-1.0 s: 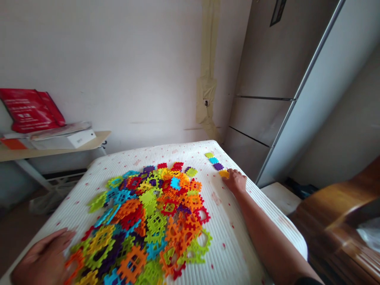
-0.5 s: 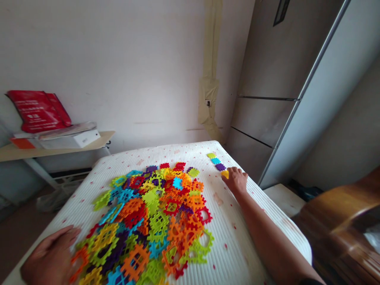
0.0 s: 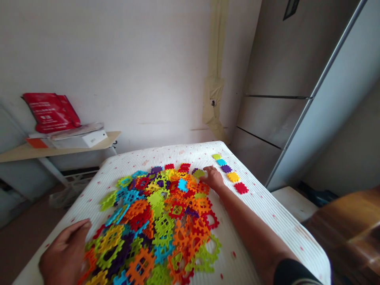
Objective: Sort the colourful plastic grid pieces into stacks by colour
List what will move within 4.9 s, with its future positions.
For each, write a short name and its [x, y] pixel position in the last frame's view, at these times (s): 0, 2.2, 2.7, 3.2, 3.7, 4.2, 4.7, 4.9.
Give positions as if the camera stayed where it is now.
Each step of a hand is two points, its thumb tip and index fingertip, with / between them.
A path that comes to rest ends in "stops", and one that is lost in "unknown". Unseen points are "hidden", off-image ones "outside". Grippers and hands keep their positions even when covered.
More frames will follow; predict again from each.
lime green solid grid piece: [199, 173] [216, 154] stops
red solid grid piece: [184, 168] [184, 168] [184, 168] [184, 168] [187, 165] [184, 163] [171, 198] [174, 203]
right hand: [201, 178]/[203, 170] [217, 158]/[219, 153] [217, 159]/[218, 156] [207, 172]/[205, 169] [208, 180]/[207, 182] [209, 181]/[207, 182] [212, 180]/[207, 179] [210, 185]/[205, 183]

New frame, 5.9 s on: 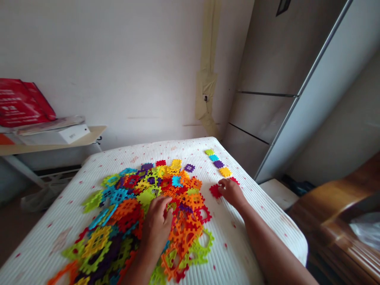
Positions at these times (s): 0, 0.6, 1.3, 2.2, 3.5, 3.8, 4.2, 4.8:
red solid grid piece: [216, 191] [224, 180] [232, 181] stops
yellow solid grid piece: hidden hidden hidden hidden [181, 161] [172, 157] [167, 172] [172, 199]
left hand: [169, 207]/[172, 199] [175, 211]/[173, 204] [176, 211]/[175, 205] [175, 211]/[175, 206] [182, 163]/[180, 161] [172, 154]/[172, 153] [164, 170]/[167, 163] [170, 194]/[170, 190]
right hand: [221, 187]/[218, 185] [224, 186]/[226, 179] [232, 185]/[235, 179] [231, 182]/[234, 175] [208, 185]/[205, 189] stops

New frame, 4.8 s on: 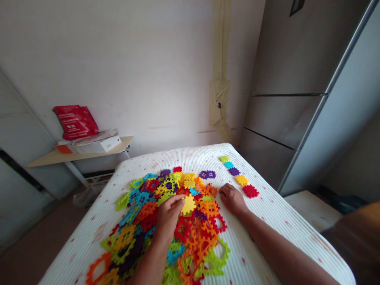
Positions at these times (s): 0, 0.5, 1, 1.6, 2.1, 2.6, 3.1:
yellow solid grid piece: [188, 204] [191, 204] [219, 181] [242, 177] stops
left hand: [186, 199]/[186, 195] [187, 202]/[184, 195] [190, 202]/[187, 196] [192, 203]/[191, 203] stops
right hand: [224, 193]/[221, 196] [190, 217]/[191, 198] [226, 188]/[219, 174] [251, 180]/[238, 172] [250, 181]/[237, 172] [246, 183]/[235, 172] [244, 184]/[235, 174]

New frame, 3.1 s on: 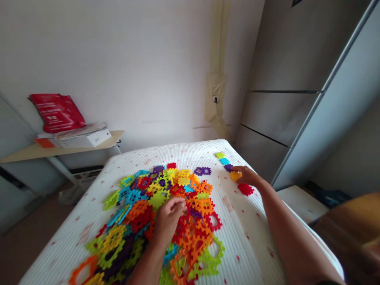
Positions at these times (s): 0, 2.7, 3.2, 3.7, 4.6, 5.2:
purple cut-out grid piece: [207, 171] [218, 170] stops
lime green solid grid piece: [157, 200] [157, 200] [157, 200] [157, 200] [156, 190] [170, 194]
right hand: [239, 181]/[230, 170] [218, 173]/[220, 172] [217, 173]/[220, 173] [214, 173]/[213, 172] [208, 178]/[207, 181] [169, 207]/[173, 190]

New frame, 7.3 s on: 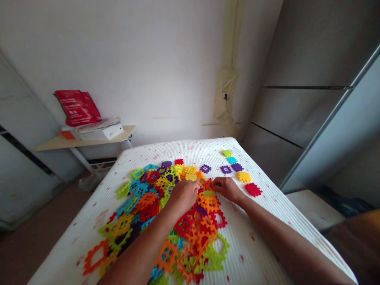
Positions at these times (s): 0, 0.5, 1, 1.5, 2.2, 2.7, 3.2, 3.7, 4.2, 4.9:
lime green solid grid piece: hidden hidden hidden hidden [131, 184] [160, 174] [177, 174] [187, 172] [230, 148] [225, 151]
left hand: [196, 190]/[200, 195] [207, 191]/[209, 193] [196, 176]/[199, 177] [170, 172]/[172, 171] [128, 187]/[125, 186] [157, 172]/[157, 170] [174, 176]/[176, 173] [175, 181]/[177, 171] [179, 190]/[185, 186] [178, 190]/[184, 188]
right hand: [216, 186]/[213, 189] [221, 185]/[218, 186] [215, 226]/[208, 225] outside [169, 228]/[161, 219] [182, 186]/[180, 180] [187, 178]/[186, 181] [192, 182]/[192, 170] [231, 151]/[234, 150] [227, 155]/[230, 152]

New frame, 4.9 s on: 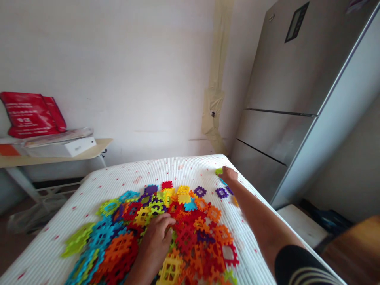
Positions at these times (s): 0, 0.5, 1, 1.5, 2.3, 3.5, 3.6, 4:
light blue solid grid piece: [191, 205] [191, 205] [191, 204] [185, 201] [176, 217] [226, 177] stops
left hand: [168, 229]/[176, 224] [167, 229]/[175, 224] [168, 227]/[176, 218] [169, 222]/[175, 210] [170, 216]/[169, 210] [175, 224]/[177, 225] stops
right hand: [220, 175]/[223, 171] [219, 174]/[222, 170] [196, 210]/[194, 207] [192, 203]/[191, 207] [177, 233]/[175, 207] [227, 181]/[229, 177] stops

